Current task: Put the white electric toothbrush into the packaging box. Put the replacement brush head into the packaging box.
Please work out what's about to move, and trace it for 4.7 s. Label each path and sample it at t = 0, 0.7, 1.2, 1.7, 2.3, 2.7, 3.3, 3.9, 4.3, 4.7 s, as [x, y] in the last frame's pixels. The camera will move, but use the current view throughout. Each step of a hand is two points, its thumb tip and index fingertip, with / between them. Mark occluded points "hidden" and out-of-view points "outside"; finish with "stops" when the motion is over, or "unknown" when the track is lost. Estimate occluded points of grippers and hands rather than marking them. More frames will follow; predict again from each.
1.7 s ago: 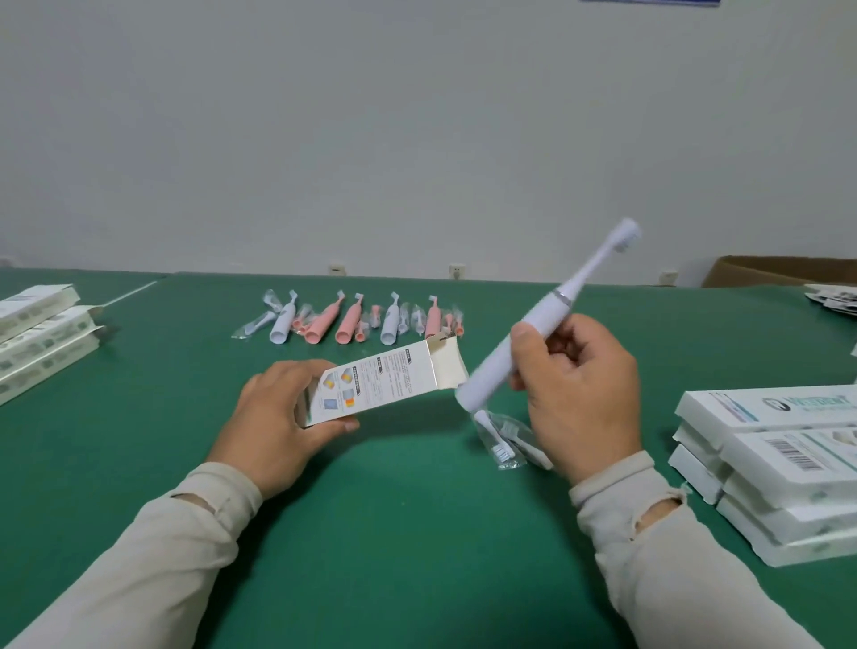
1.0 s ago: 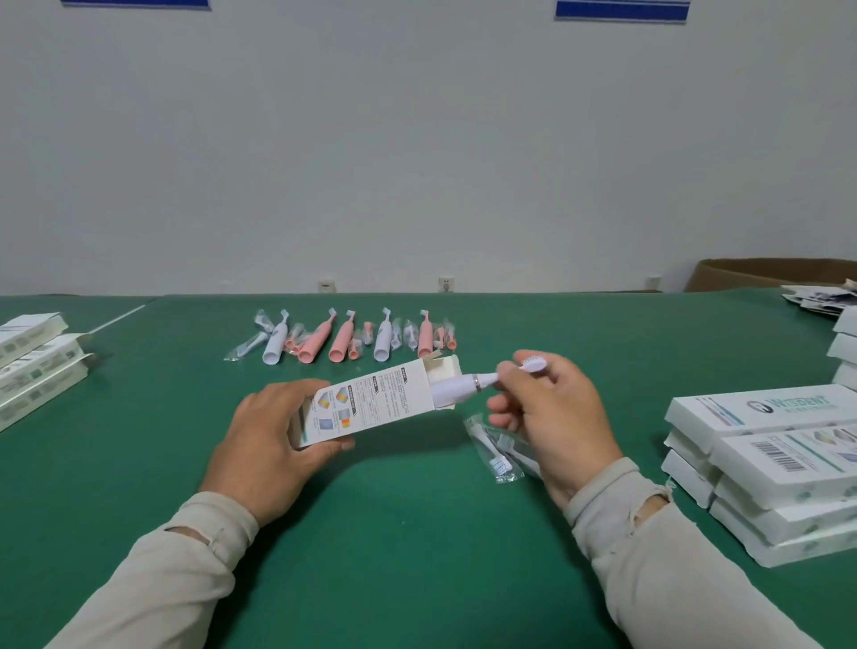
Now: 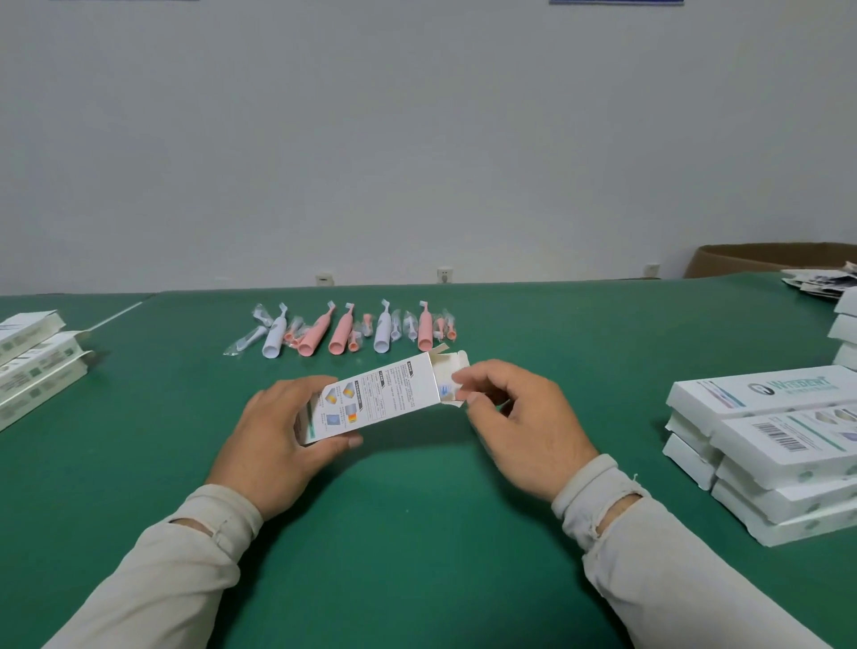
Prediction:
white electric toothbrush: [449, 391] [457, 414] [465, 408] [471, 400] hidden hidden hidden hidden hidden hidden
white toothbrush packaging box: [376, 397] [382, 413] [392, 407] [394, 405] [386, 411] [386, 402] [372, 394] [378, 400] [387, 404] [390, 403]
wrapped white brush head: [522, 440] [522, 440] [522, 440] [522, 440] [522, 440] [522, 440] [522, 440] [545, 392] [501, 374] hidden
left hand: [356, 439]/[342, 385] [337, 450]/[334, 387] [347, 444]/[348, 391] [349, 442]/[349, 386] [348, 450]/[347, 394] [355, 449]/[350, 396] [324, 439]/[328, 378] [332, 443]/[336, 384] [339, 446]/[348, 387] [350, 446]/[362, 391]
right hand: [468, 393]/[451, 384] [457, 411]/[452, 420] [468, 404]/[463, 415] [480, 397]/[473, 406] [467, 414]/[440, 412] [445, 415]/[424, 397] [509, 402]/[508, 414] [532, 388]/[523, 361] [494, 360]/[514, 354] [450, 361]/[406, 391]

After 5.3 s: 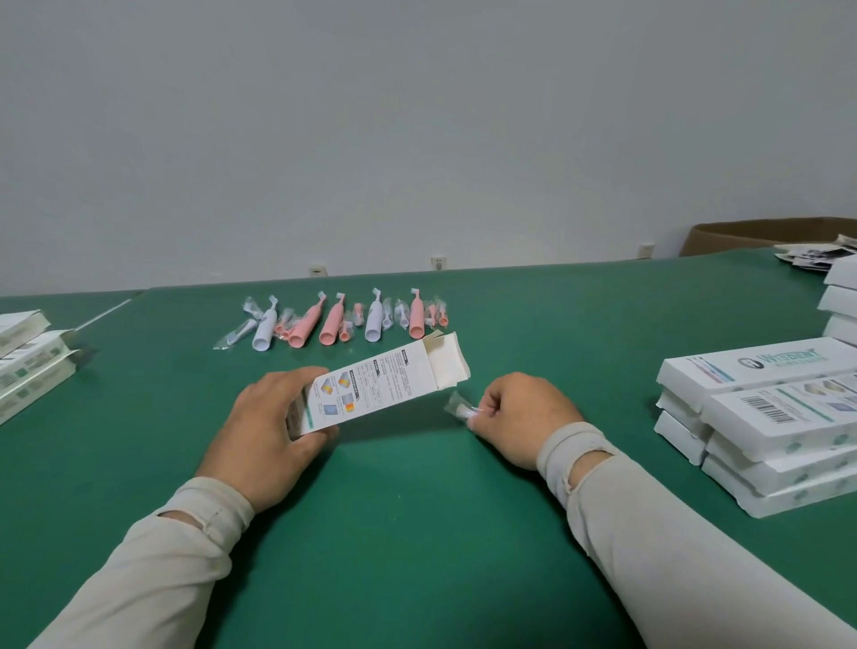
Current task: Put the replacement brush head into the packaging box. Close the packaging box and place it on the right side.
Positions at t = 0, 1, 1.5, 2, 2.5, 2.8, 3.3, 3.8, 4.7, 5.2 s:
white toothbrush packaging box: [371, 384] [381, 392] [386, 397] [385, 393] [383, 390] [382, 389] [385, 389] [390, 388] [519, 310] [700, 348]
wrapped white brush head: [467, 411] [469, 363] hidden hidden hidden hidden hidden hidden hidden hidden
left hand: [330, 429]/[330, 374] [327, 430]/[334, 372] [341, 435]/[346, 378] [338, 434]/[342, 376] [339, 433]/[341, 374] [336, 431]/[339, 373] [339, 430]/[342, 371] [341, 430]/[343, 368] [529, 348]/[489, 317] [740, 366]/[704, 332]
right hand: [469, 413]/[489, 424] [486, 361]/[468, 350] [479, 374]/[467, 357] [457, 380]/[445, 361] [457, 374]/[438, 356] [457, 366]/[459, 354] [454, 369]/[456, 373] [465, 361]/[457, 366] [513, 413]/[505, 413] unknown

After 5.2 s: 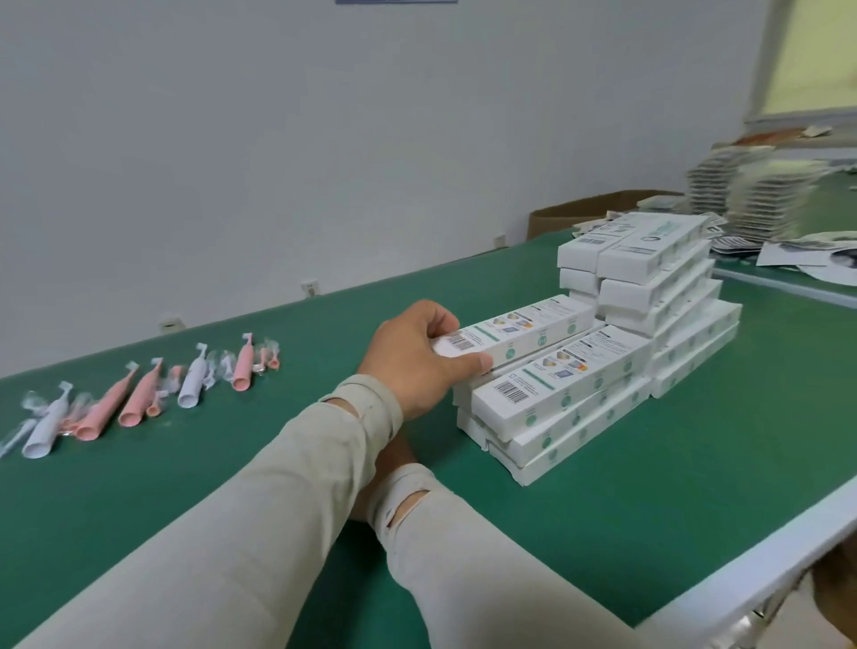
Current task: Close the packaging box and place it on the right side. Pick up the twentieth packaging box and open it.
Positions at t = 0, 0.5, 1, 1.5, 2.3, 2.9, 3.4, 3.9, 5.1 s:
white toothbrush packaging box: outside outside outside outside outside [181, 398] [13, 498] outside outside
left hand: [489, 360]/[458, 337] [361, 324]/[343, 309] [96, 555]/[87, 560] [97, 549]/[90, 550] outside [186, 468]/[150, 421] [39, 441]/[98, 419] outside/[7, 472] outside/[100, 454]

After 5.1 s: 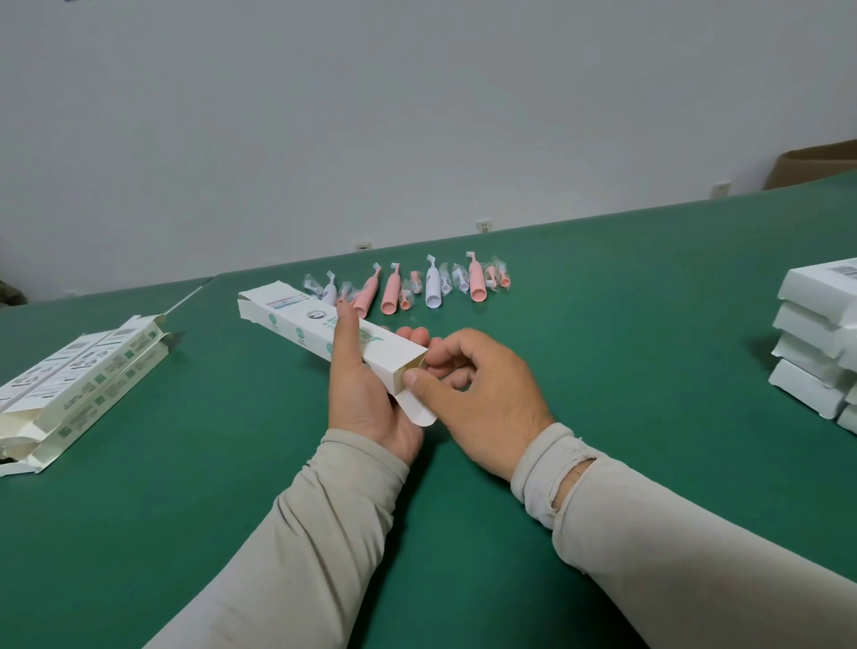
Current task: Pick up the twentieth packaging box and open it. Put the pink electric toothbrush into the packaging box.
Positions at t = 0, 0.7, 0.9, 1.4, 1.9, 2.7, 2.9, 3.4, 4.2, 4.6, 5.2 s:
white toothbrush packaging box: [335, 333] [339, 343] [328, 348] [335, 345] [337, 342] [369, 323] [421, 289] [439, 332] [370, 298] [366, 298] [388, 311]
pink electric toothbrush: [475, 278] [475, 278] [475, 278] [475, 278] [475, 278] [475, 278] [475, 278] [475, 278] [475, 278] [471, 259] [524, 324]
left hand: [357, 297]/[411, 323] [356, 303]/[414, 325] [341, 304]/[402, 328] [350, 301]/[405, 325] [362, 300]/[400, 303] [361, 294]/[412, 287] [420, 346]/[384, 317] [409, 379]/[388, 335] [349, 351]/[319, 315] [351, 352]/[319, 319] [372, 362]/[341, 326]
right hand: [405, 374]/[426, 367] [407, 388]/[411, 379] [411, 418]/[397, 371] [420, 387]/[394, 362] [419, 374]/[405, 361] [433, 358]/[449, 366] [501, 301]/[501, 314] [514, 313]/[500, 297] [490, 266]/[473, 250] [474, 271]/[470, 266] [522, 349]/[521, 342]

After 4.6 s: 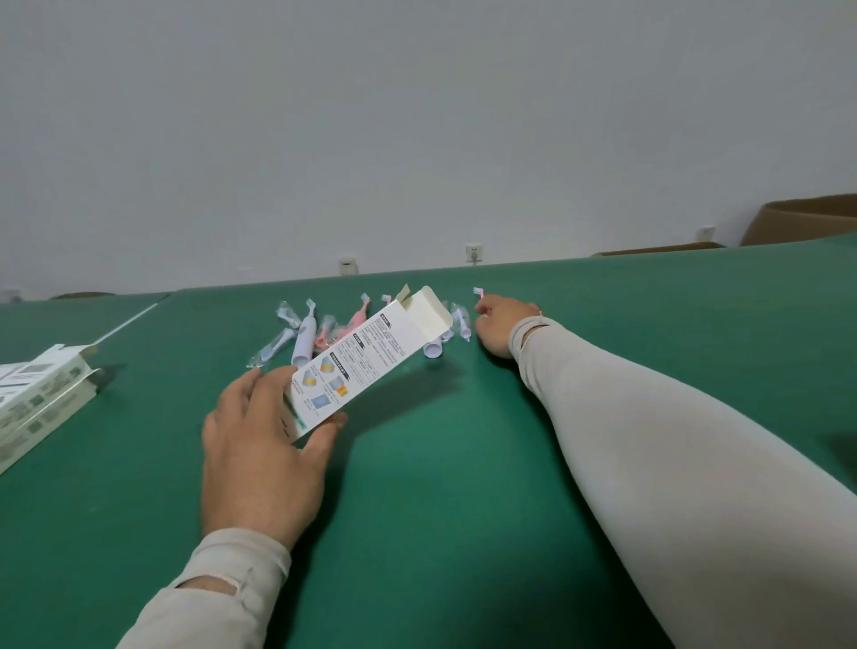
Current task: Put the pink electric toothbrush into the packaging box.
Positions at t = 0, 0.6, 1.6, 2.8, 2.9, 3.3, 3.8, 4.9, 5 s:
white toothbrush packaging box: [359, 361] [383, 377] [420, 384] [442, 419] [440, 417] [445, 416] [460, 426] [465, 428] [469, 431]
pink electric toothbrush: [482, 302] [571, 413] [698, 377] [624, 412] [608, 410] [594, 444] [609, 459] [630, 480] [625, 482]
left hand: [333, 420]/[293, 374] [360, 440]/[321, 387] [386, 451]/[364, 399] [398, 474]/[385, 403] [394, 473]/[382, 403] [402, 476]/[392, 408] [415, 487]/[411, 415] stops
right hand: [483, 315]/[476, 308] [558, 438]/[552, 422] [636, 383]/[662, 404] [653, 354]/[657, 356] [670, 355]/[672, 350] [584, 421]/[572, 402] [590, 422]/[566, 407] [587, 417]/[578, 419] [581, 427]/[579, 432]

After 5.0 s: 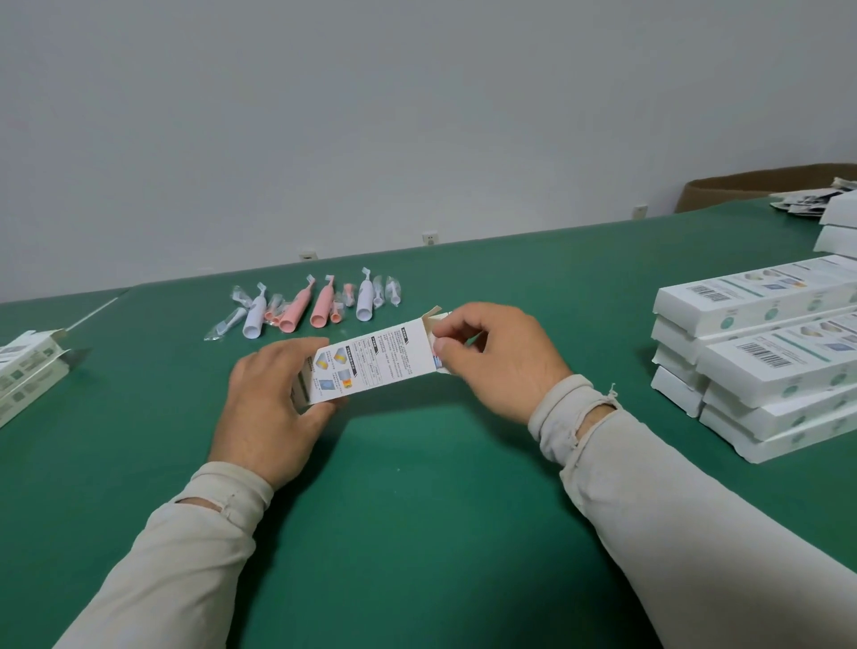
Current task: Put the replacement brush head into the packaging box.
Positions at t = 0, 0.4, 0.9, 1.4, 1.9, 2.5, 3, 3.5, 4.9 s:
white toothbrush packaging box: [372, 360] [378, 363] [366, 360] [367, 358] [358, 358] [357, 357] [347, 357] [366, 368] [378, 378]
wrapped pink brush head: [481, 376] [481, 376] [481, 376] [481, 376] [481, 376] [479, 387] [438, 331] [430, 340] hidden
left hand: [330, 401]/[328, 349] [334, 400]/[330, 347] [333, 405]/[329, 348] [339, 401]/[333, 348] [324, 401]/[320, 354] [322, 400]/[317, 351] [307, 399]/[303, 351] [323, 408]/[319, 354] [342, 415]/[341, 357]
right hand: [438, 341]/[432, 342] [440, 362]/[442, 370] [468, 331]/[447, 334] [446, 345]/[414, 348] [518, 318]/[503, 326] [488, 390]/[511, 392] [448, 336]/[453, 341] [445, 340]/[436, 335] [435, 391]/[417, 392]

